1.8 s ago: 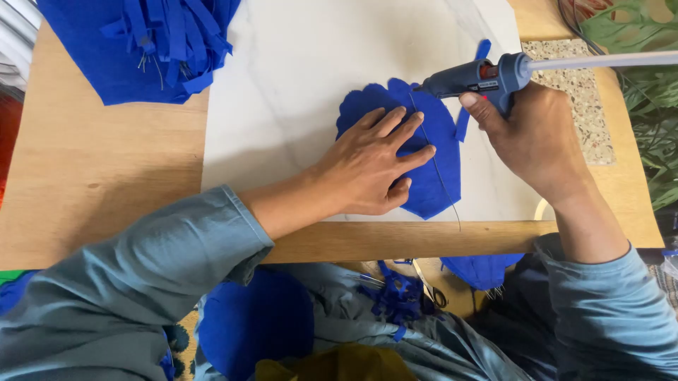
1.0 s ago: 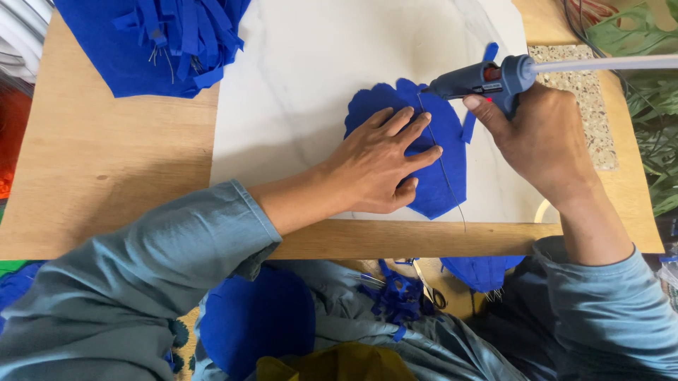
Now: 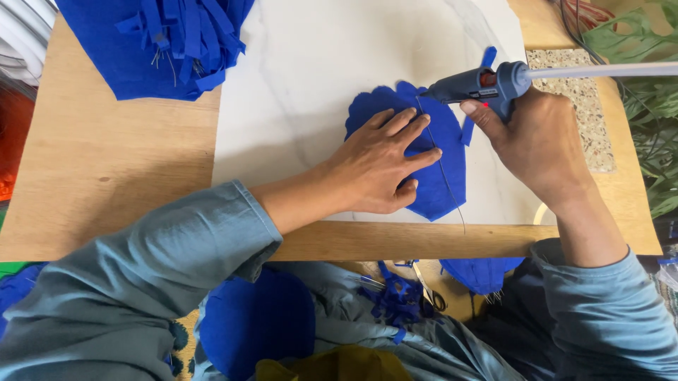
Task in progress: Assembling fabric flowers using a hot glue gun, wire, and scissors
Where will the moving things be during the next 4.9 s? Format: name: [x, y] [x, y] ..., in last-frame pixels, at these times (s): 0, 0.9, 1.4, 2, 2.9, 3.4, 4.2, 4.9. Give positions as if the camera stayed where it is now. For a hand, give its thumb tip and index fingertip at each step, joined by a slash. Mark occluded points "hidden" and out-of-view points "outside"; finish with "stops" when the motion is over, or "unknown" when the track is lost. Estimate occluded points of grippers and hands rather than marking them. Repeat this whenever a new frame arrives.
blue hot glue gun: [489, 87] [484, 99] [476, 109] [485, 105] [528, 126] [598, 155] [588, 149] [588, 149]
right hand: [471, 105]/[502, 117] [468, 117]/[496, 107] [455, 129]/[484, 116] [463, 123]/[489, 122] [532, 148]/[554, 115] [602, 184]/[624, 153] [603, 107]/[591, 89] [514, 75]/[507, 65]

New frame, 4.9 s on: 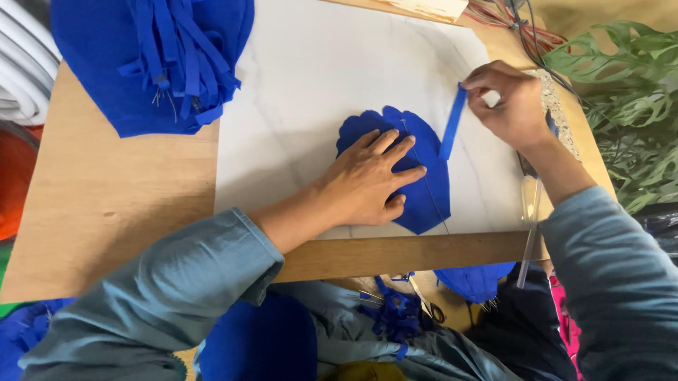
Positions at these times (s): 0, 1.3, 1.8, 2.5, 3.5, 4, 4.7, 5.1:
narrow blue fabric strip: [453, 122] [440, 155] [439, 155] stops
right hand: [472, 94]/[465, 85] [415, 133]/[420, 134] [413, 134]/[417, 136] [411, 136]/[418, 138] [426, 133]/[419, 125] [431, 129]/[410, 115] [448, 126]/[413, 102] [435, 137]/[401, 118]

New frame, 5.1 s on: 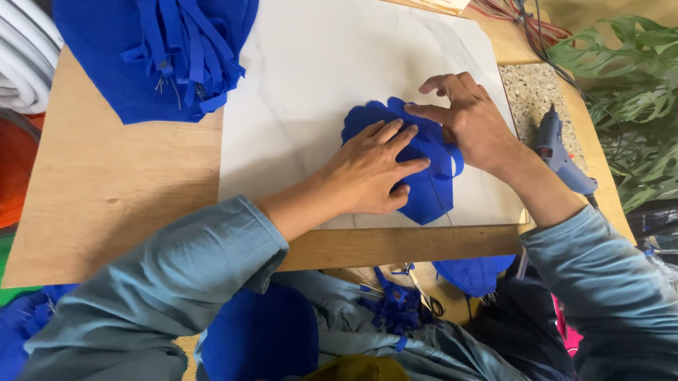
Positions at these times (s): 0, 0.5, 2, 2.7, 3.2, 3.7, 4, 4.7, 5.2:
blue hot glue gun: [552, 147] [552, 147] [552, 147] [552, 147] [552, 147] [552, 147] [552, 147] [540, 149] [568, 126]
narrow blue fabric strip: [449, 151] [449, 151] [459, 156] [462, 131] [420, 57] [403, 55] [373, 76] stops
right hand: [444, 129]/[410, 109] [447, 131]/[411, 115] [433, 155]/[434, 155] [436, 131]/[446, 126] [414, 78]/[423, 82] [406, 73]/[413, 67] [408, 74]/[415, 44] [553, 182]/[559, 144] [552, 146]/[548, 144]

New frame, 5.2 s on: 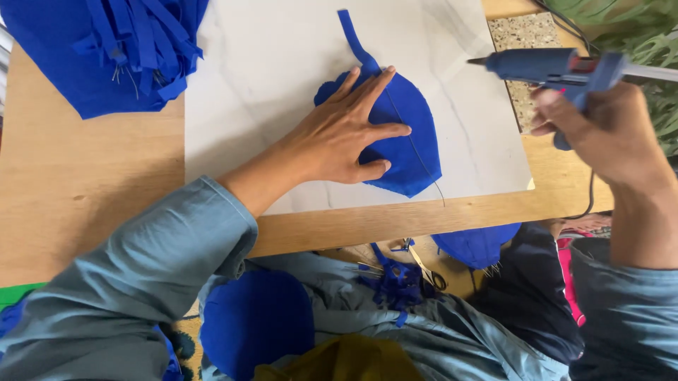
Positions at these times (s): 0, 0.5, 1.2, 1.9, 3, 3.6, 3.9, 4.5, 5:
blue hot glue gun: [561, 74] [465, 81] [452, 77] [454, 78] [451, 79] [454, 78] [465, 75] [480, 87] [462, 92]
right hand: [545, 100]/[542, 98] [452, 101]/[467, 110] [438, 99]/[471, 106] [440, 99]/[477, 108] [439, 102]/[477, 111] [441, 100]/[476, 106] [454, 97]/[474, 111] [470, 96]/[477, 124] [447, 105]/[482, 115]

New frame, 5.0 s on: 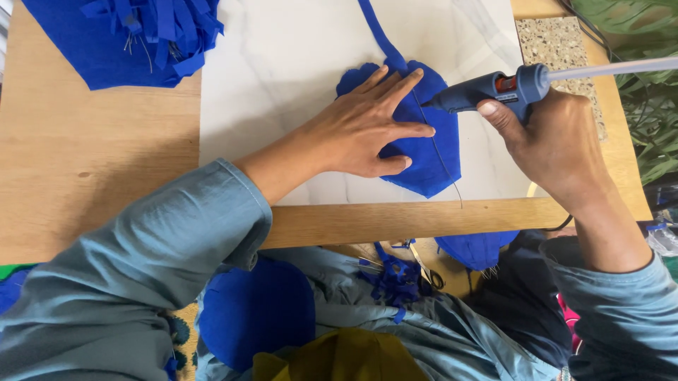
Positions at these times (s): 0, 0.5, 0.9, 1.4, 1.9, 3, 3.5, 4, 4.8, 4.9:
blue hot glue gun: [502, 92] [498, 93] [498, 93] [496, 95] [498, 95] [500, 95] [517, 99] [517, 110] [506, 113] [506, 113]
left hand: [406, 162]/[430, 128] [406, 161]/[429, 128] [406, 161]/[429, 130] [406, 162]/[430, 130] [407, 163]/[430, 129] [407, 162]/[429, 131] [402, 161]/[428, 135] [402, 159]/[427, 140] stops
right hand: [482, 103]/[515, 117] [478, 106]/[513, 117] [477, 106]/[518, 123] [478, 107]/[506, 107] [480, 108]/[521, 125] [485, 106]/[527, 128] [507, 98]/[510, 136] [506, 115]/[517, 130] [492, 121]/[515, 117] [493, 122]/[516, 121]

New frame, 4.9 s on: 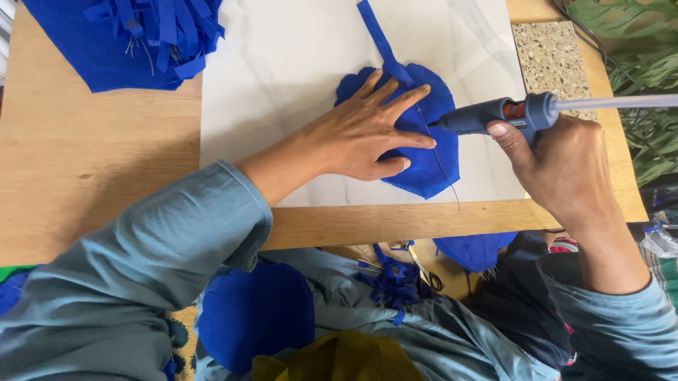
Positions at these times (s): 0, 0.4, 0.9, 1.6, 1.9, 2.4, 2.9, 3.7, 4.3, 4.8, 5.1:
blue hot glue gun: [511, 115] [505, 117] [512, 115] [506, 120] [519, 122] [505, 172] [568, 119] [550, 125] stops
narrow blue fabric strip: [379, 39] [379, 39] [379, 39] [379, 39] [379, 39] [379, 39] [379, 39] [385, 33] [453, 68] [446, 134] [446, 138]
left hand: [403, 161]/[428, 143] [402, 161]/[428, 143] [403, 161]/[430, 142] [403, 162]/[429, 141] [402, 162]/[429, 142] [402, 161]/[428, 142] [404, 155]/[431, 137] [396, 156]/[428, 142] [387, 157]/[409, 128] [387, 165]/[402, 92] [386, 165]/[400, 93]
right hand: [497, 125]/[520, 124] [487, 125]/[514, 122] [498, 122]/[520, 122] [488, 128]/[513, 121] [504, 128]/[523, 131] [484, 198]/[514, 164] [580, 150]/[592, 117] [392, 66]/[404, 62] [431, 113]/[435, 99] [437, 129]/[435, 120] [436, 134]/[434, 127]

